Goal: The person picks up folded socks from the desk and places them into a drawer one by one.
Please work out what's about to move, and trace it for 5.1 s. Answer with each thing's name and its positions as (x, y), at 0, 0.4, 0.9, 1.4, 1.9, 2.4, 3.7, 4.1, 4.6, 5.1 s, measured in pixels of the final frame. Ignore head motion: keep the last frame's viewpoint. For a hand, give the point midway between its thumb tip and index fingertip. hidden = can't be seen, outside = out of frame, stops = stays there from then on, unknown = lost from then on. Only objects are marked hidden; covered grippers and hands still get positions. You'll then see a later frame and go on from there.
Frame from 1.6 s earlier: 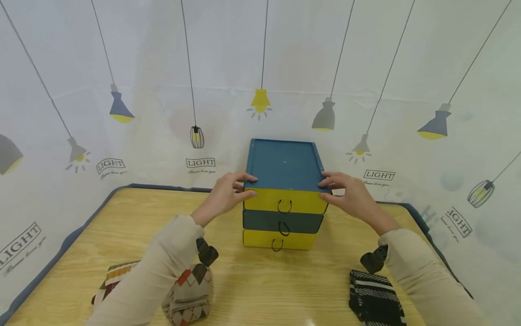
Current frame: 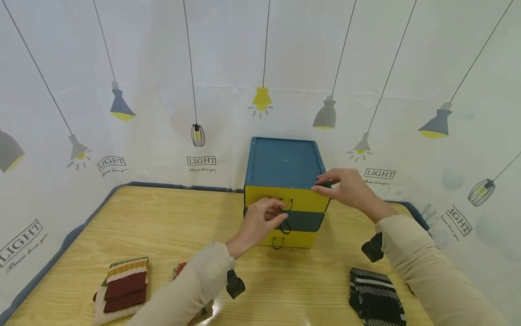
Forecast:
yellow drawer: (286, 199) (287, 200) (291, 214) (292, 232) (296, 237) stops
folded maroon striped socks: (125, 289) (125, 289) (125, 289) (125, 289) (125, 289) (125, 289) (125, 289) (125, 290) (123, 287) (150, 244)
left hand: (287, 209) (288, 212) (289, 238) (291, 274) (286, 278) (196, 240) (133, 260) (135, 264) (130, 260) (150, 224)

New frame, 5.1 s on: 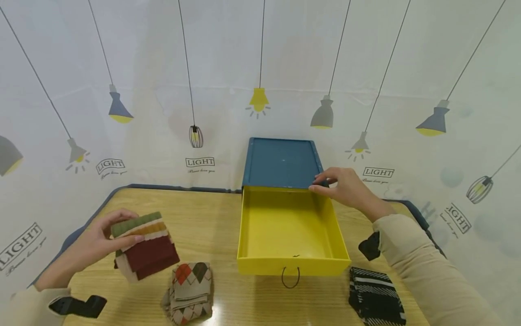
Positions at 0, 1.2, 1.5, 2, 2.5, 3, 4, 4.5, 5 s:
folded maroon striped socks: (147, 245) (286, 203) (294, 211) (306, 221) (307, 231) (311, 230) stops
left hand: (148, 225) (287, 185) (295, 191) (303, 202) (304, 203) (283, 182) (201, 247) (197, 263) (195, 267)

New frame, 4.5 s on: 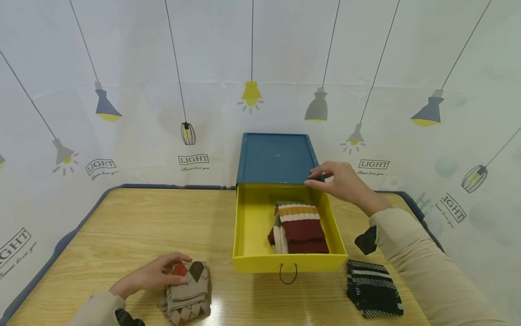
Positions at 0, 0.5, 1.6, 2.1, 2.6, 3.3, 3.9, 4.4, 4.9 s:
folded beige argyle socks: (187, 292) (187, 292) (180, 254) (224, 207) (262, 198) (270, 219) (270, 226) stops
left hand: (193, 262) (191, 267) (187, 226) (231, 182) (268, 180) (279, 197) (278, 207) (273, 196) (264, 175)

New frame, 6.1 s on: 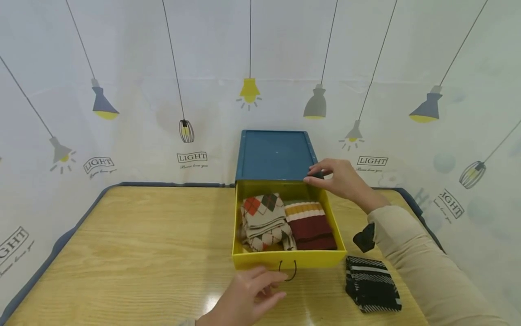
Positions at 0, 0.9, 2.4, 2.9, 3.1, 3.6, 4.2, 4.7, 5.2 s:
yellow drawer: (287, 234) (285, 230) (280, 193) stops
blue drawer: hidden hidden (278, 213) (278, 213) (278, 213) (278, 213) (276, 213) (278, 227) (280, 246)
left hand: (287, 280) (288, 270) (284, 201) (265, 172) (255, 173) stops
right hand: (305, 179) (305, 178) (306, 177) (305, 178) (306, 178) (297, 199) (279, 217) (282, 243) (285, 279)

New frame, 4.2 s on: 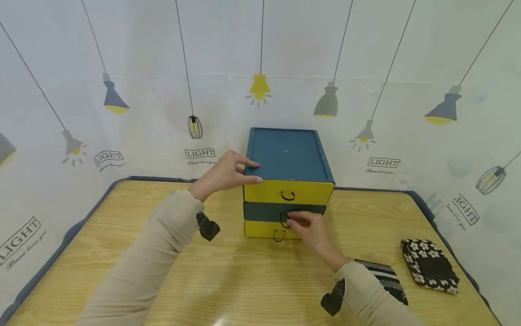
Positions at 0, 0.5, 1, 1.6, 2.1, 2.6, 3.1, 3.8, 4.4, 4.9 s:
blue drawer: (283, 213) (286, 227) (287, 247) stops
folded black socks with white stripes: (384, 280) (384, 280) (384, 280) (384, 280) (384, 280) (379, 290) (378, 292) (378, 294) (371, 256) (294, 240)
right hand: (286, 217) (289, 244) (292, 280) (312, 293) (370, 258) (366, 260) (365, 263) (372, 262) (371, 225) (305, 210)

